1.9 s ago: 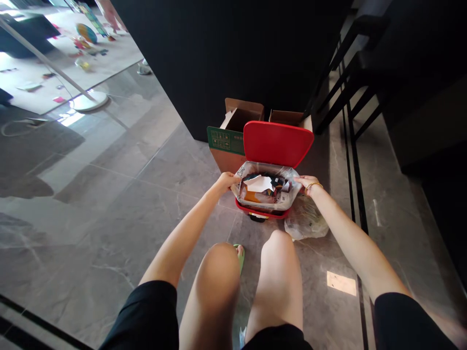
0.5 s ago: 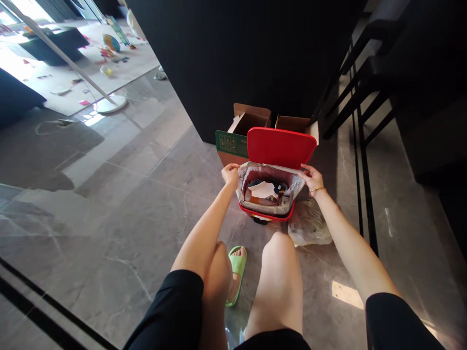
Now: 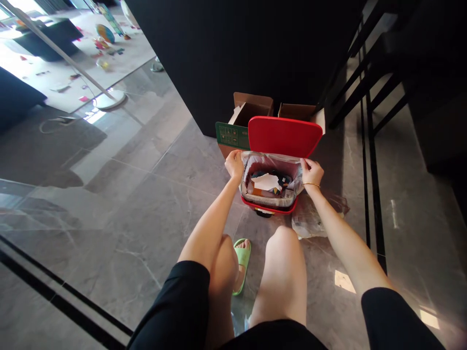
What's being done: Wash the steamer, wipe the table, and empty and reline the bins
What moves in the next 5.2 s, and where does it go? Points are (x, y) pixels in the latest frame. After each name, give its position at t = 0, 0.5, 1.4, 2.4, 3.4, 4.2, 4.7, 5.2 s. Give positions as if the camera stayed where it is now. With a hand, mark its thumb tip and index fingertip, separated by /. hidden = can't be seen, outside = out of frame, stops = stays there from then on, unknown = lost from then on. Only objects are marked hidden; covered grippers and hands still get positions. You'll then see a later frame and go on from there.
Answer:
translucent white trash bag with rubbish: (271, 181) (270, 179) (267, 179) (273, 185) (273, 190) (265, 187) (266, 185) (262, 183)
black bin liner retaining ring: hidden hidden hidden hidden (272, 206) (262, 175) (211, 213) (216, 209)
left hand: (237, 153)/(241, 152) (236, 156)/(238, 159) (230, 149)/(233, 145) unknown
right hand: (302, 159)/(301, 161) (301, 152)/(302, 155) (295, 174)/(297, 177) (307, 183)/(310, 188) (291, 198)/(294, 196) (284, 184)/(282, 178) (223, 209)/(224, 205) (269, 189)/(274, 183)

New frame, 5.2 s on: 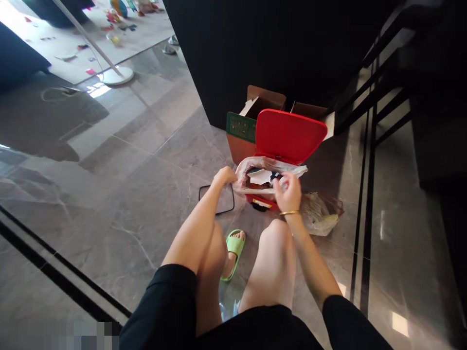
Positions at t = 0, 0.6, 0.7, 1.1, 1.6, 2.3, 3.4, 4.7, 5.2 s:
translucent white trash bag with rubbish: (266, 177) (272, 179) (273, 179) (273, 178) (279, 167) (449, 227) (362, 279) (351, 280) (352, 273)
left hand: (237, 180)/(235, 179) (233, 155)/(235, 156) (238, 154)/(234, 153) (248, 163)/(246, 166) (236, 130)/(241, 138) (394, 168)/(381, 181) (346, 241)/(347, 236) (405, 274)/(405, 280) (387, 241)/(388, 236)
right hand: (273, 181)/(278, 177) (307, 169)/(311, 174) (307, 171)/(313, 173) (301, 169)/(298, 173) (325, 141)/(322, 149) outside (401, 307)/(398, 300) (343, 250)/(343, 245) (385, 263)/(364, 255)

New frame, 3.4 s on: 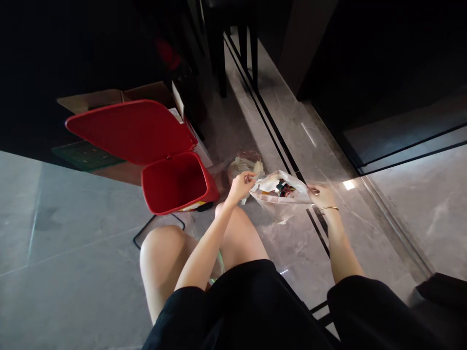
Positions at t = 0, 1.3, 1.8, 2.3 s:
translucent white trash bag with rubbish: (282, 194) (270, 203) (265, 199) (268, 199)
left hand: (254, 181)/(255, 176) (282, 175)/(286, 178) (260, 164)/(261, 159) (269, 158)/(273, 160)
right hand: (307, 190)/(307, 187) (261, 187)/(261, 183) (281, 175)/(272, 179) (270, 192)/(269, 197)

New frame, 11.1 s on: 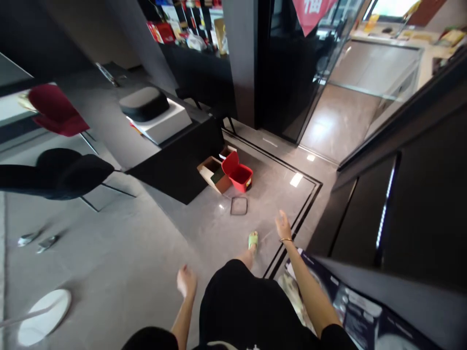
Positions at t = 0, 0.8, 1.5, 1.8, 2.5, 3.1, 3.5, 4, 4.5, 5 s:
roll of pale gold bin bags: hidden hidden hidden hidden hidden outside (194, 30) (197, 42) (194, 36) (195, 38)
new pale gold bin bag: hidden hidden hidden hidden hidden hidden hidden (189, 25) (181, 17) (181, 15)
right hand: (276, 219)/(277, 211) (271, 90)/(270, 91) (243, 56)/(242, 58) (227, 47)/(228, 51) outside outside (194, 31)/(195, 32) (198, 39)/(198, 42) (194, 34)/(196, 36) (193, 35)/(195, 38)

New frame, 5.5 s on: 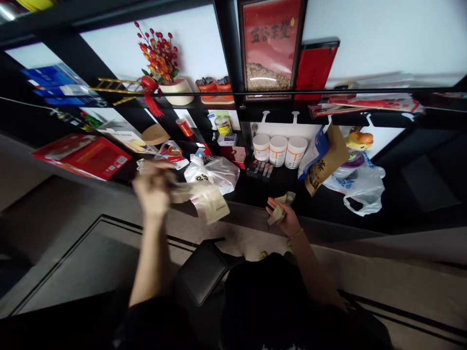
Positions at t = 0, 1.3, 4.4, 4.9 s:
roll of pale gold bin bags: (281, 207) (257, 220) hidden outside
new pale gold bin bag: hidden (224, 191) (202, 205) (246, 180)
right hand: (279, 202)/(278, 200) (260, 211)/(256, 212) outside (261, 156)/(255, 133)

